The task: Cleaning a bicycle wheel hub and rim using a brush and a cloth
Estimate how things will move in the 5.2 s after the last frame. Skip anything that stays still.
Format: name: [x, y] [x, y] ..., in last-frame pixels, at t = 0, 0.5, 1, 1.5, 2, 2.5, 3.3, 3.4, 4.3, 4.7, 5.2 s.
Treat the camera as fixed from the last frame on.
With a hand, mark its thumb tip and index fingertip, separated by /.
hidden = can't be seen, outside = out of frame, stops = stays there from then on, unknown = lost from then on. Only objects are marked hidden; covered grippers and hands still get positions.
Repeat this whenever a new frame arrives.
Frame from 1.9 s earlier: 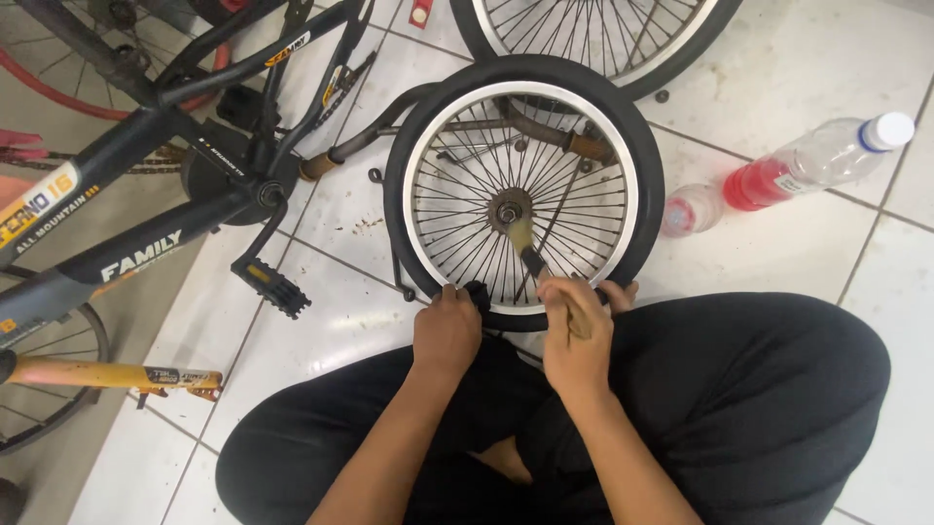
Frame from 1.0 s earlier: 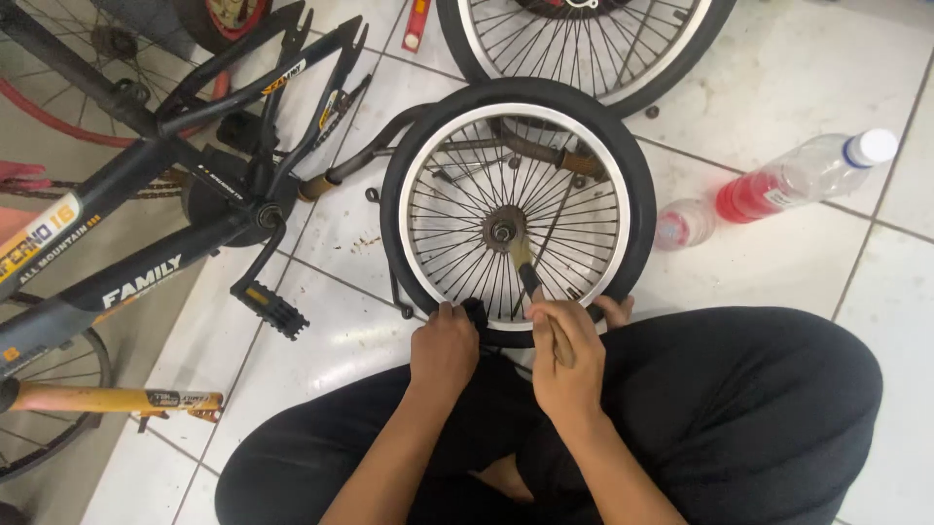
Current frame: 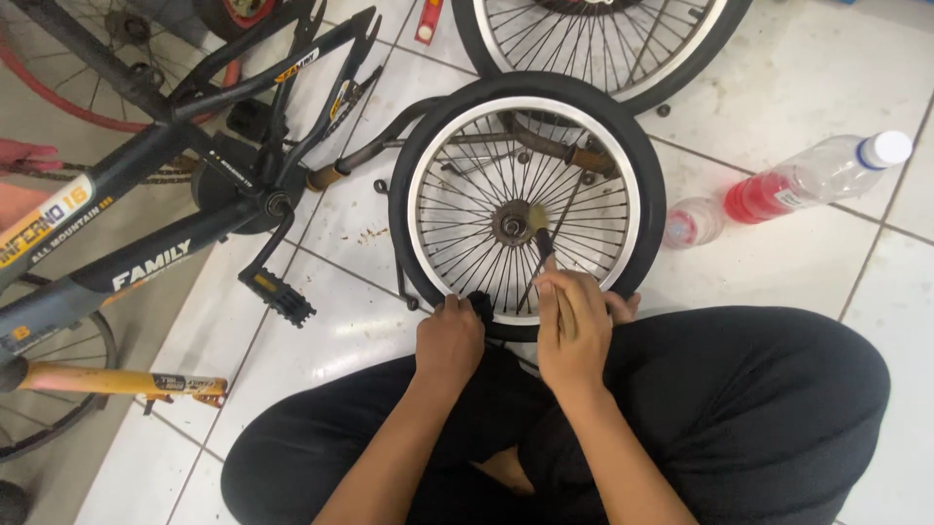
wooden-handled paintbrush: [550, 265] [548, 268] [542, 290] [543, 283] [550, 267] [532, 287] [533, 291] [548, 288] [560, 276] [515, 305] [537, 277]
right hand: [543, 276]/[541, 278] [544, 286]/[531, 289] [546, 305]/[533, 314] [542, 299]/[535, 310] [557, 279]/[545, 288] [536, 300]/[527, 315] [536, 303]/[525, 314] [558, 307]/[539, 318] [567, 296]/[549, 304] [527, 316]/[507, 332] [539, 286]/[532, 297]

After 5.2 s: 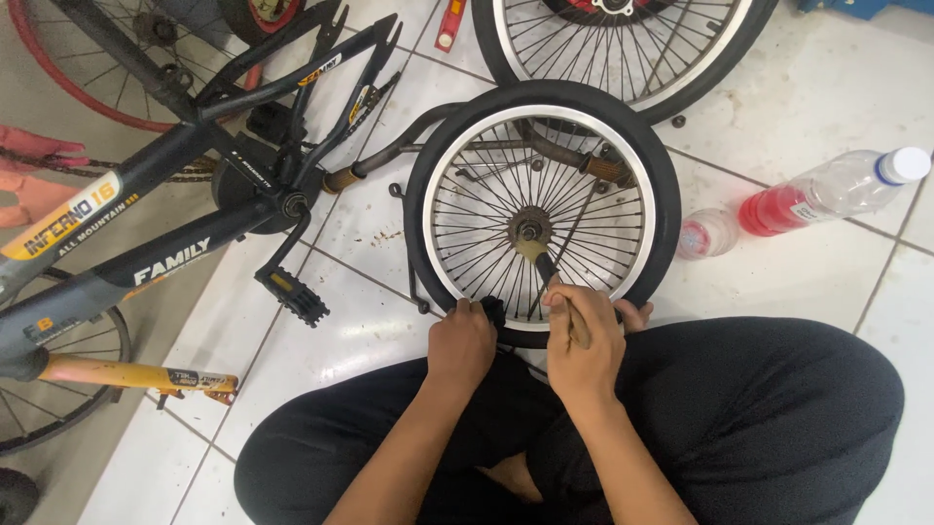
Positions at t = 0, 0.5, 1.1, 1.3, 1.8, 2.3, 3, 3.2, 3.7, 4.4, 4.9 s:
wooden-handled paintbrush: [553, 281] [550, 282] [543, 296] [572, 291] [588, 288] [574, 291] [571, 294] [561, 292] [568, 294] [581, 283] [565, 304]
right hand: [554, 290]/[547, 300] [563, 297]/[542, 305] [546, 311]/[534, 322] [582, 300]/[566, 310] [598, 302]/[579, 311] [582, 307]/[566, 313] [573, 306]/[563, 311] [563, 302]/[551, 311] [570, 311]/[558, 312] [587, 300]/[567, 306] [573, 317]/[555, 326]

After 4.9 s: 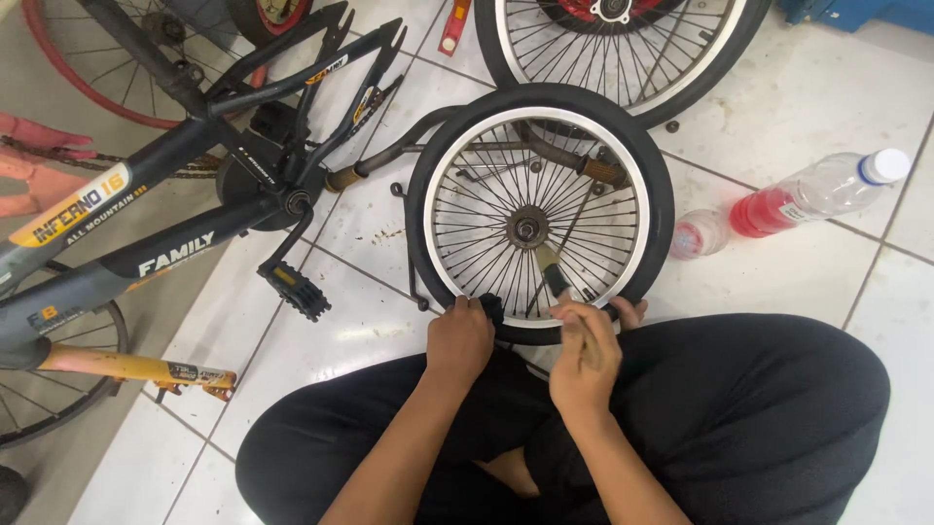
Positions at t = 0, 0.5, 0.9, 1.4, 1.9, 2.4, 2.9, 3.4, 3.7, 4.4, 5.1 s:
wooden-handled paintbrush: [563, 298] [577, 250] [584, 247] [570, 274] [594, 265] [565, 281] [616, 267] [603, 271] [572, 286] [562, 282] [574, 290]
right hand: [571, 310]/[554, 318] [582, 251]/[569, 265] [594, 255]/[577, 262] [596, 278]/[576, 292] [618, 269]/[601, 279] [583, 279]/[569, 296] [646, 270]/[628, 275] [636, 273]/[620, 278] [605, 284]/[589, 292] [585, 288]/[569, 294] [596, 304]/[578, 312]

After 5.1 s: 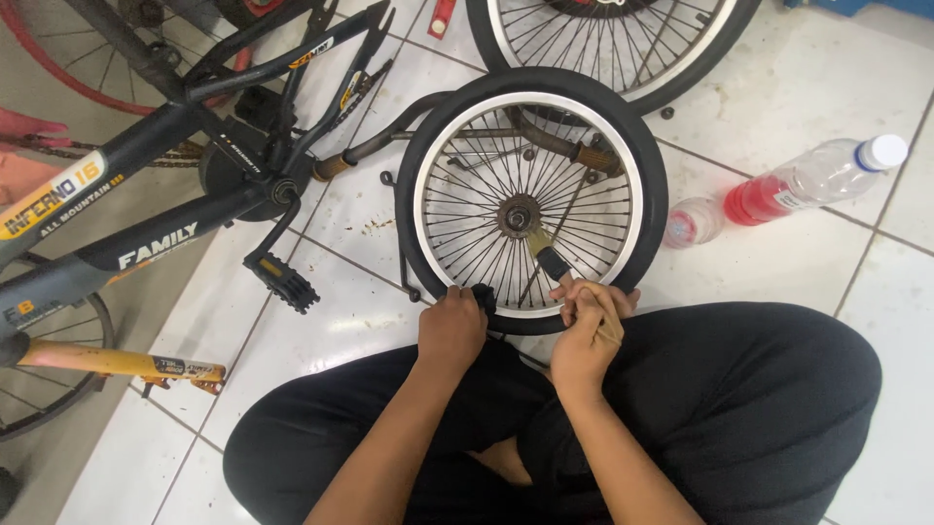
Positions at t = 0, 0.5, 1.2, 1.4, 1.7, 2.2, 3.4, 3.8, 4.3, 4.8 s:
wooden-handled paintbrush: [566, 280] [549, 280] [515, 259] [523, 279] [510, 263] [515, 259] [477, 304] [469, 308] [480, 309] [517, 293]
black cloth: [483, 298] [485, 296] [484, 298] [485, 295] [485, 297] [486, 296] [440, 299] [457, 310] [467, 314] [467, 305]
left hand: [477, 312]/[464, 307] [480, 311]/[464, 306] [479, 312]/[466, 306] [478, 310]/[465, 306] [478, 312]/[469, 309] [477, 311]/[468, 307] [429, 309]/[419, 309] [442, 314]/[434, 315] [449, 317]/[447, 318] [452, 317]/[451, 314]
right hand: [589, 294]/[570, 302] [561, 296]/[542, 310] [512, 281]/[507, 278] [522, 296]/[512, 305] [502, 277]/[501, 285] [508, 275]/[511, 291] [474, 324]/[471, 331] [471, 332]/[465, 324] [482, 333]/[476, 329] [516, 326]/[509, 317]

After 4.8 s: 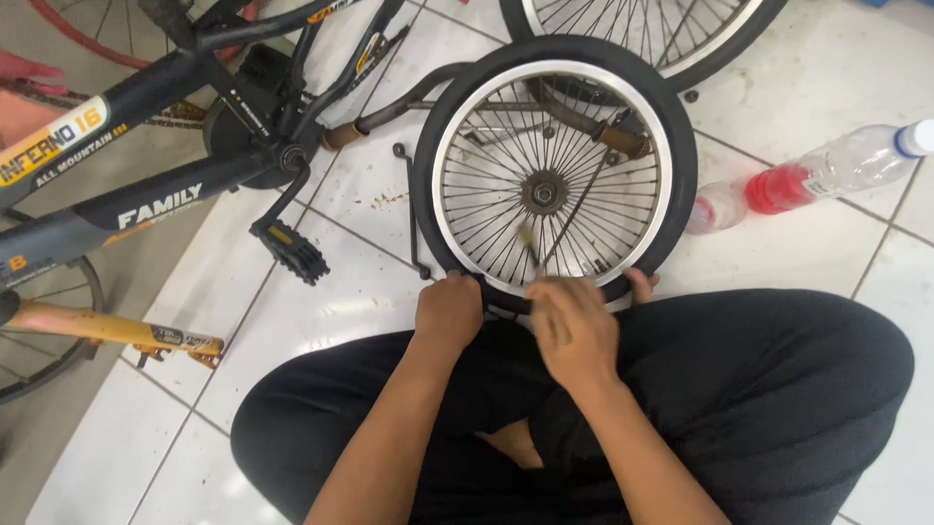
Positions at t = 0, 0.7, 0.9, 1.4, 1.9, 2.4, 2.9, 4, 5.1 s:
wooden-handled paintbrush: [540, 273] [545, 295] [536, 263] [510, 236] [468, 236] [470, 200] [492, 163] [744, 245] [722, 216]
black cloth: [479, 286] [480, 289] [480, 286] [485, 286] hidden hidden hidden [514, 258] [605, 226]
left hand: [463, 297]/[462, 295] [464, 297]/[459, 296] [465, 297]/[461, 295] [471, 297]/[467, 298] [481, 297]/[473, 295] [482, 298]/[476, 301] [481, 306]/[476, 295] [509, 268]/[494, 272] [594, 231]/[572, 255]
right hand: [537, 307]/[531, 297] [537, 306]/[536, 309] [533, 285]/[523, 284] [503, 251]/[497, 251] [464, 244]/[458, 244] [466, 209]/[455, 209] [474, 189]/[471, 168] [740, 282]/[732, 250] [703, 227]/[722, 202]

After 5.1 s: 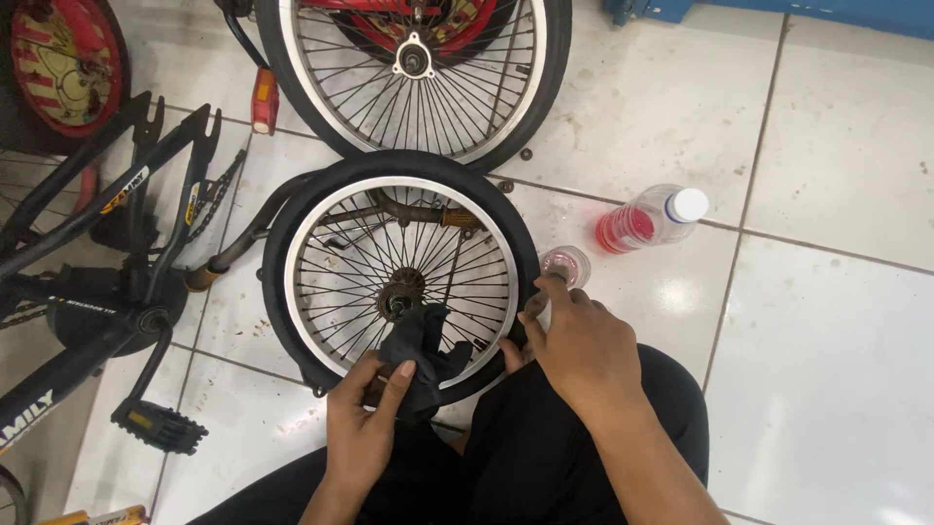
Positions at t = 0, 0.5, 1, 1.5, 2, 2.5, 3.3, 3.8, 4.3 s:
wooden-handled paintbrush: [555, 289] [571, 272] [590, 264] stops
black cloth: [420, 354] [426, 368] [441, 365] [461, 363] [457, 367] [471, 345] [481, 339] [411, 410] [462, 385]
left hand: [409, 365]/[392, 397] [415, 378]/[403, 402] [430, 375]/[419, 401] [449, 375]/[438, 400] [447, 380]/[437, 403] [461, 355]/[457, 373] [467, 340]/[468, 341] [349, 465]/[323, 426] [338, 490]/[310, 429]
right hand: [522, 321]/[544, 283] [569, 283]/[572, 273] [603, 264]/[603, 259] [606, 256]/[608, 257] [602, 264]/[607, 254] [609, 294]/[624, 274] [476, 364]/[485, 315] [478, 367]/[464, 365] [500, 336]/[523, 310]

